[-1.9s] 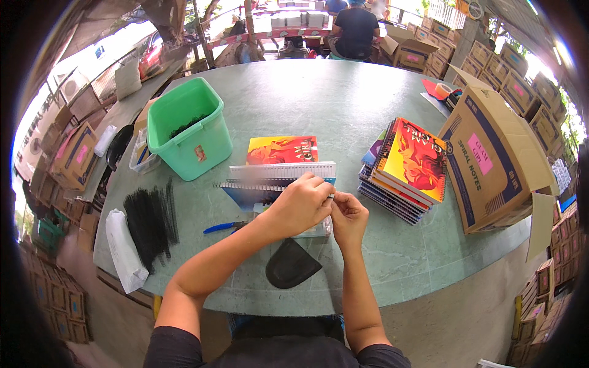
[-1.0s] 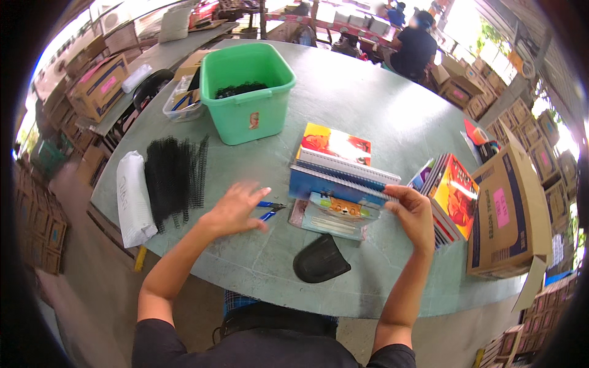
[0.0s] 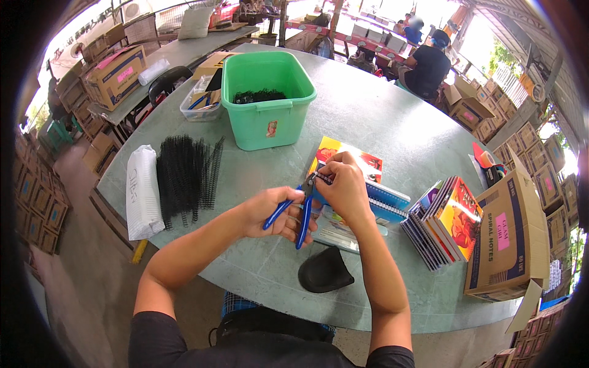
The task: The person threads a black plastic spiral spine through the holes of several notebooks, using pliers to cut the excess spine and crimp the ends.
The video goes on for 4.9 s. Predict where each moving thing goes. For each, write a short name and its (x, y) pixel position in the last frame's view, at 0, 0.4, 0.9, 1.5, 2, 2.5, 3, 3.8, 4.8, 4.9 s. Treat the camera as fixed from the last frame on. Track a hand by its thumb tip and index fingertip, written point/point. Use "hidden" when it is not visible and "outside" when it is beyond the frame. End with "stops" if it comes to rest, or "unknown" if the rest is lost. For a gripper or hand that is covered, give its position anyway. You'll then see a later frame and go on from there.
blue-handled pliers: (302, 198) (304, 204) (269, 201) (269, 203) stops
orange and blue notebook: (364, 202) (346, 198) (346, 213) (455, 216) (461, 210) (463, 214) stops
orange and blue notebook: (382, 191) (382, 191) (382, 191) (382, 191) (382, 191) (349, 202) (365, 207) (366, 206) (370, 204) (372, 205)
black spiral coil: (372, 201) (346, 185) (347, 223) (439, 199) (442, 199) (448, 199) stops
black spiral coil: hidden hidden hidden hidden hidden (215, 180) (274, 178) (296, 178) (301, 181) (310, 180)
left hand: (302, 193)/(312, 207) (309, 213)/(307, 201) (265, 211)/(262, 194) (267, 210)/(263, 192) (234, 175)/(224, 161) (223, 157)/(216, 149) (289, 182)/(291, 178) (305, 184)/(299, 178) (305, 187)/(303, 172) (310, 195)/(307, 182)
right hand: (318, 180)/(322, 169) (309, 113)/(312, 93) (376, 220)/(376, 208) (448, 208)/(458, 202) (446, 201)/(453, 192) (393, 188)/(397, 185) (312, 190)/(324, 183) (316, 192)/(314, 179) (317, 184)/(320, 173) (319, 184)/(323, 171)

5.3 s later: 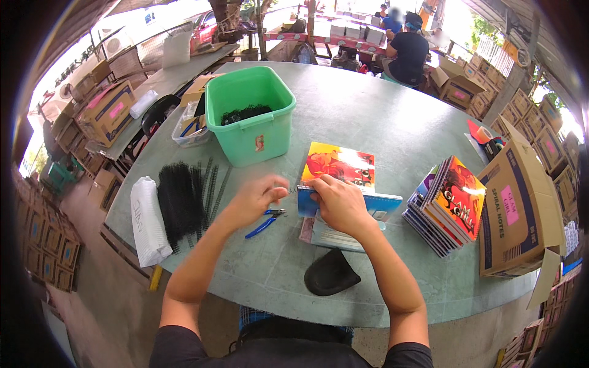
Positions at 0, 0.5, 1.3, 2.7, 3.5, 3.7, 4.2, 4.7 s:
blue-handled pliers: (268, 219) (268, 219) (283, 203) (279, 229) stops
black rubber pad: (330, 273) (330, 273) (330, 273) (278, 188) (309, 193) (305, 187) (323, 193) (336, 207)
orange and blue notebook: (359, 203) (358, 203) (360, 205) (339, 202) (343, 202) (352, 201) (359, 206) (364, 211)
black spiral coil: (285, 189) (284, 186) (287, 186) (312, 186) (247, 190) (337, 179) (356, 192) (368, 198)
left hand: (289, 192)/(284, 183) (293, 191)/(284, 184) (281, 222)/(279, 200) (292, 201)/(275, 185) (305, 202)/(316, 183) (303, 194)/(309, 172) (322, 200)/(334, 180) (331, 199)/(338, 179)
right hand: (311, 196)/(310, 186) (308, 193)/(309, 186) (310, 187)/(316, 180) (352, 200)/(356, 193) (350, 203)/(350, 194) (375, 207)/(378, 197) (370, 211)/(373, 200) (371, 212)/(373, 202)

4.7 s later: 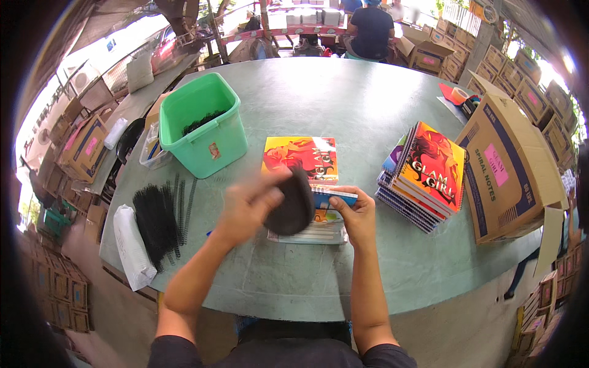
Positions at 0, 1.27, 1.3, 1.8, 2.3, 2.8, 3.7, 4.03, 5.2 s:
blue-handled pliers: (210, 233) (210, 233) (210, 233) (210, 233) (234, 228) (221, 198) (219, 203) (222, 219) (243, 226)
black rubber pad: (291, 201) (303, 264) stops
orange and blue notebook: (322, 200) (281, 193) (282, 192) (284, 191) (285, 192) (282, 195) (281, 194) (294, 183) (437, 161)
black spiral coil: (315, 188) (284, 182) (285, 183) (291, 178) (271, 172) (323, 185) (280, 179) (297, 161) (410, 152)
left hand: (277, 195)/(282, 172) (334, 201)/(340, 182) (337, 202)/(343, 185) (328, 210)/(334, 193) (233, 239)/(235, 222) (239, 202)/(247, 201) (241, 204)/(244, 202) (231, 222)/(237, 221) (253, 234)/(241, 218)
right hand: (330, 199)/(331, 189) (335, 200)/(331, 195) (336, 201)/(332, 197) (341, 195)/(341, 182) (269, 182)/(268, 169) (254, 180)/(240, 176) (216, 126)/(214, 104) (313, 178)/(310, 157) (454, 173)/(455, 160)

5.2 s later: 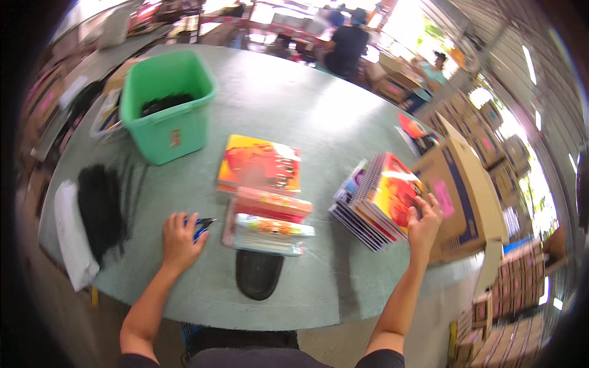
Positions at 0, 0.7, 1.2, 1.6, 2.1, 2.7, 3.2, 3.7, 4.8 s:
orange and blue notebook: hidden hidden hidden hidden hidden hidden (260, 173) (283, 209) (250, 205)
bunch of unbound notebooks: (260, 166) (263, 164) (261, 159) (264, 158) (265, 159) (253, 158) (259, 154) (289, 191) (270, 189)
left hand: (206, 235)/(195, 216) (211, 237)/(201, 219) (209, 235)/(200, 218) (210, 232)/(199, 216) (210, 233)/(200, 217) (215, 213)/(204, 193) (241, 169)/(232, 140) (241, 177)/(239, 161) (151, 201)/(146, 195)
right hand: (412, 206)/(415, 195) (254, 180)/(232, 168) (249, 180)/(232, 166) (253, 177)/(234, 166) (245, 174)/(235, 170) (248, 172)/(234, 158) (284, 168)/(297, 126) (322, 209)/(326, 196) (258, 185)/(264, 162)

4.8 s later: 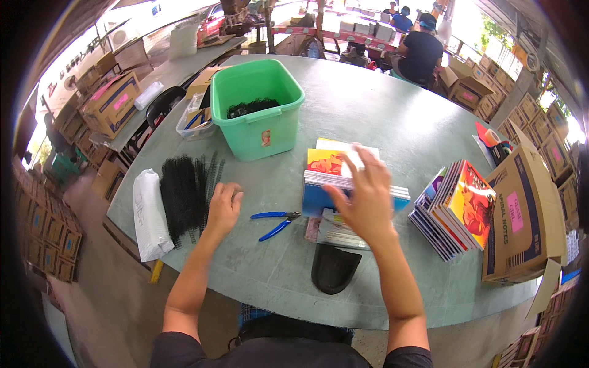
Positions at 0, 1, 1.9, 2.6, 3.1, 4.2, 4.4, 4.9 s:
black rubber pad: (334, 269) (334, 269) (334, 269) (297, 194) (311, 223) (346, 210) (351, 217) (369, 234)
orange and blue notebook: (336, 201) (365, 205) (361, 202) (346, 197) (343, 201) (368, 205) (370, 205) (339, 197)
black spiral coil: (219, 179) (295, 192) (290, 176) (238, 202) (297, 183) (318, 174) (336, 181) (349, 187)
left hand: (238, 194)/(234, 188) (300, 195)/(295, 187) (326, 239)/(316, 225) (275, 193)/(271, 168) (299, 216)/(313, 198) (336, 199)/(345, 176) (343, 203)/(353, 182) (368, 209)/(378, 190)
right hand: (345, 183)/(351, 162) (309, 197)/(317, 190) (313, 190)/(314, 176) (356, 198)/(359, 199) (355, 204)/(357, 202) (377, 204)/(378, 198) (389, 201)/(378, 198) (398, 197)/(379, 197)

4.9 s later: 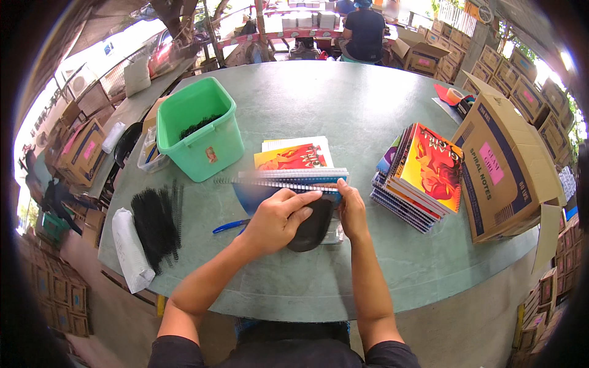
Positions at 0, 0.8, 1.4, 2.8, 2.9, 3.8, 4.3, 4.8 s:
blue-handled pliers: (234, 226) (234, 226) (234, 226) (224, 216) (221, 213) (224, 226) (228, 228) (230, 227)
black rubber pad: (311, 225) (300, 266) stops
orange and blue notebook: (281, 195) (277, 202) (271, 197) (282, 201) (283, 201) (257, 196) (410, 66) (440, 165)
black spiral coil: (276, 184) (276, 191) (276, 182) (293, 192) (293, 191) (261, 181) (428, 60) (409, 152)
left hand: (301, 200)/(307, 179) (332, 202)/(332, 191) (342, 199)/(335, 192) (232, 224)/(232, 220) (230, 220)/(228, 217) (231, 234)/(224, 220) stops
right hand: (339, 180)/(323, 185) (326, 204)/(322, 204) (329, 203)/(328, 201) (236, 204)/(221, 197) (235, 203)/(223, 196) (268, 169)/(266, 135) (439, 103)/(447, 83) (409, 141)/(418, 144)

